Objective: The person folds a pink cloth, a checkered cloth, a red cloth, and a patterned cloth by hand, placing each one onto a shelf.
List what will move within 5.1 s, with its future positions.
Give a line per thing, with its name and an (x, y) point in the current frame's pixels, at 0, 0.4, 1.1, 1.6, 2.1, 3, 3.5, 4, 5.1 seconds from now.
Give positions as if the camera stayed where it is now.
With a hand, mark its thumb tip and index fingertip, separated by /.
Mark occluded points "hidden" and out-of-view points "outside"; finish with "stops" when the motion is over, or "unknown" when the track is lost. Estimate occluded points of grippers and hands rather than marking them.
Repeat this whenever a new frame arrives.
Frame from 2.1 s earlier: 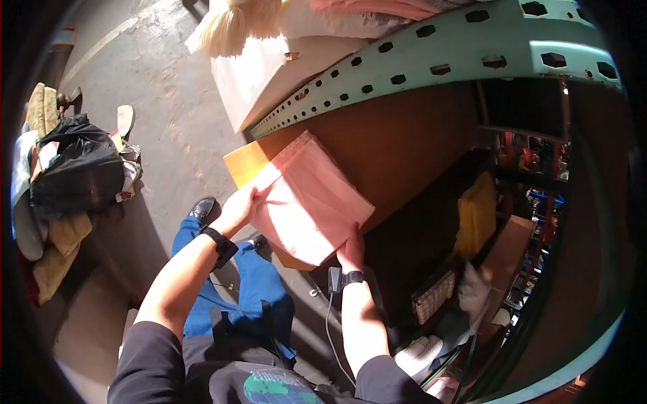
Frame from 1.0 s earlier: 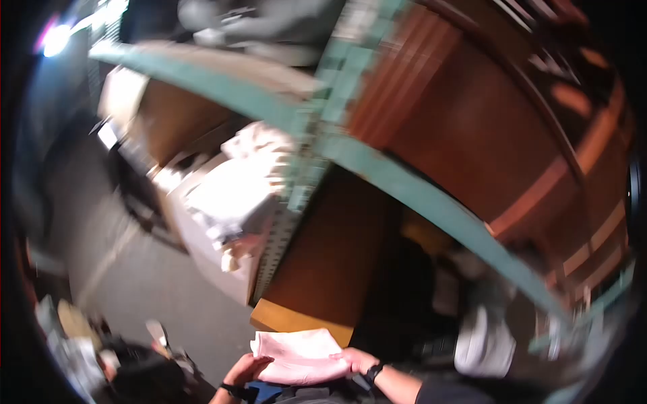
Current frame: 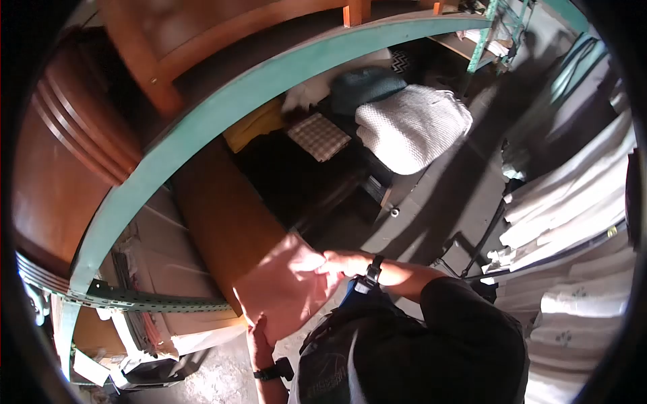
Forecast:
pink cloth: (286, 286) (279, 185) (293, 191) (298, 194) (290, 184) (331, 193) (322, 241) (297, 276) (276, 294)
left hand: (262, 315)/(265, 308) (264, 233)/(265, 242) (312, 295)/(314, 294) (317, 266)/(317, 267) (295, 258)/(297, 251) (332, 231)/(318, 217) (317, 268)/(312, 257) (313, 295)/(306, 286) (277, 300)/(247, 277)
right hand: (317, 269)/(321, 275) (307, 174)/(310, 166) (326, 199)/(313, 186) (321, 181)/(329, 178) (301, 183)/(298, 180) (350, 181)/(346, 179) (340, 210)/(337, 209) (347, 242)/(329, 246) (284, 277)/(273, 272)

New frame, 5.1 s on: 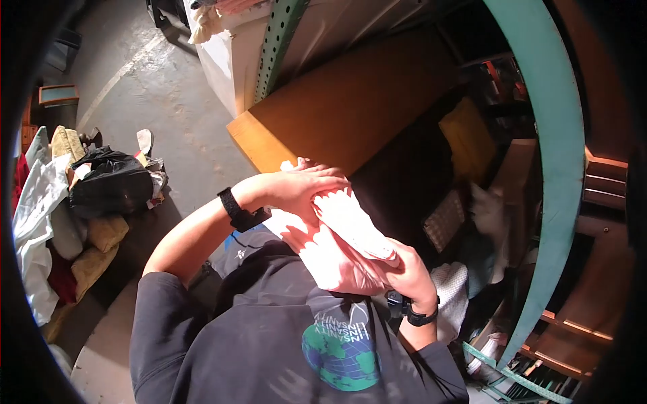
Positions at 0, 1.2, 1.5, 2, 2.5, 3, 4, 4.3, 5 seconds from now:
pink cloth: (334, 237) (319, 181) (313, 236) (309, 229) (433, 115) (309, 123) (296, 133) (306, 125) (310, 130)
left hand: (316, 225)/(350, 188) (293, 236)/(295, 223) (289, 262)/(296, 250) (267, 244)/(271, 235) (390, 53)/(426, 38) (268, 161)/(274, 155) (273, 143)/(277, 139) (287, 103)/(286, 84) (275, 138)/(273, 137)
right hand: (370, 265)/(371, 244) (384, 250)/(379, 235) (358, 287)/(358, 245) (359, 271)/(353, 262) (495, 160)/(502, 141) (330, 189)/(325, 183) (332, 175)/(329, 167) (355, 127)/(357, 122) (336, 157)/(336, 160)

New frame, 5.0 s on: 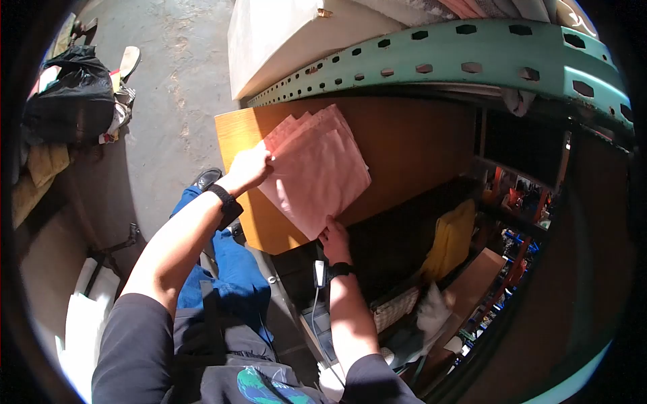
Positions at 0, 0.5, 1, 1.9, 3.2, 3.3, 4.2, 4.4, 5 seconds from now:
pink cloth: (315, 174) (276, 193) (305, 348) (307, 398) outside outside (365, 367) (371, 366) (419, 397)
left hand: (271, 166)/(268, 162) (221, 203)/(220, 190) (236, 380)/(255, 363) outside outside outside/(403, 402) (356, 389)/(375, 365) (358, 369)/(377, 349) outside
right hand: (328, 218)/(324, 219) (300, 236)/(298, 226) (286, 382)/(279, 370) (331, 363)/(330, 359) outside outside (346, 374)/(354, 362) (382, 369)/(377, 368) (409, 396)/(417, 389)

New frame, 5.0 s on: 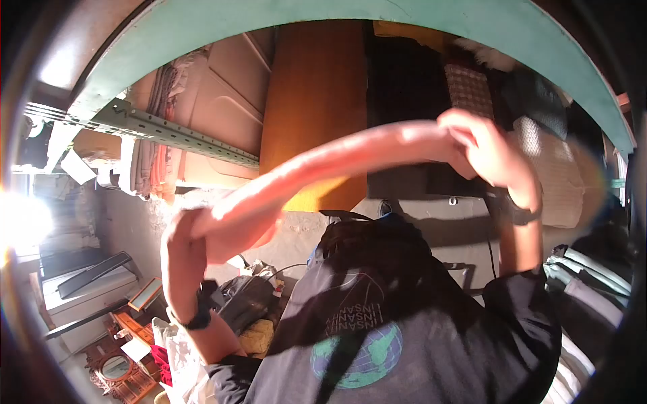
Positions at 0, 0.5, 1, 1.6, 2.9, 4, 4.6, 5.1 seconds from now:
pink cloth: (329, 165) (360, 261) (342, 237) (265, 153) (312, 180) (266, 195) (332, 252) (333, 251)
left hand: (200, 240)/(207, 215) (277, 320)/(280, 307) (234, 301)/(237, 285) (224, 234)/(233, 214) (299, 220)/(300, 202) (235, 256)/(246, 239) (301, 299)/(306, 295) (301, 301)/(313, 290)
right hand: (468, 144)/(443, 132) (488, 256)/(469, 253) (479, 192)/(464, 185) (382, 117)/(376, 126) (355, 191)/(328, 138) (377, 195)/(376, 193) (376, 267)/(380, 252) (403, 282)/(393, 263)

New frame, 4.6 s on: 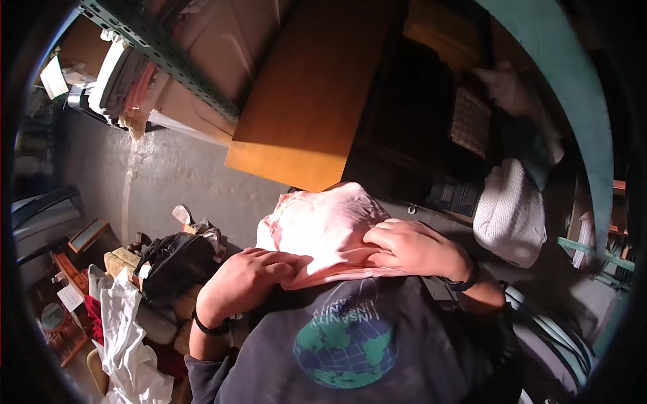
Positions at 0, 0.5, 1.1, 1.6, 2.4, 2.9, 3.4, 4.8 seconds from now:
pink cloth: (326, 234) (326, 233) (311, 165) (264, 88) (284, 146) (270, 121) (292, 122) (289, 145)
left hand: (279, 282)/(286, 278) (278, 283)/(294, 273) (235, 152)/(249, 139) (186, 147)/(196, 123) (270, 202)/(276, 198) (252, 129)/(238, 125) (267, 151)/(264, 150) (266, 163)/(257, 166)
right hand: (371, 260)/(377, 245) (394, 280)/(387, 259) (397, 156)/(382, 144) (385, 118)/(376, 102) (351, 191)/(344, 187) (329, 96)/(335, 94) (331, 132)/(335, 133) (326, 142)/(331, 145)

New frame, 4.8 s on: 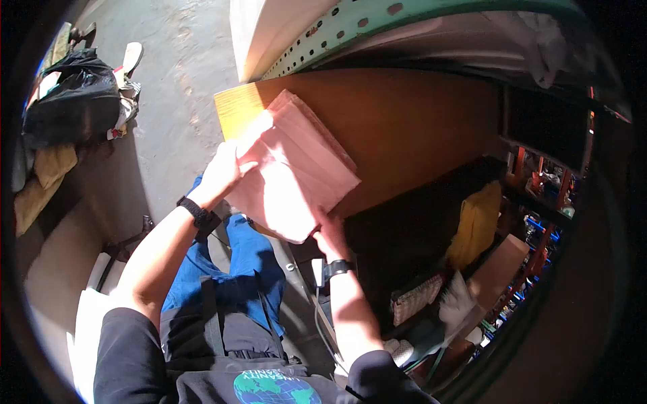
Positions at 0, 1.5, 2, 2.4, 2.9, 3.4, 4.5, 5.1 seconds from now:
pink cloth: (293, 167) (383, 265) (387, 275) (425, 337) (359, 373) (371, 358) (375, 275) (377, 279)
left hand: (255, 160)/(242, 146) (350, 251)/(354, 221) (258, 266)/(263, 263) (360, 345)/(394, 336) (348, 386)/(357, 371) (393, 348)/(394, 342) (314, 296)/(315, 281) (347, 257)/(363, 241)
right hand: (322, 206)/(319, 206) (381, 293)/(376, 292) (382, 296)/(378, 287) (387, 365)/(388, 364) (364, 400)/(364, 397) (392, 371)/(391, 369) (387, 287)/(390, 289) (360, 305)/(355, 305)

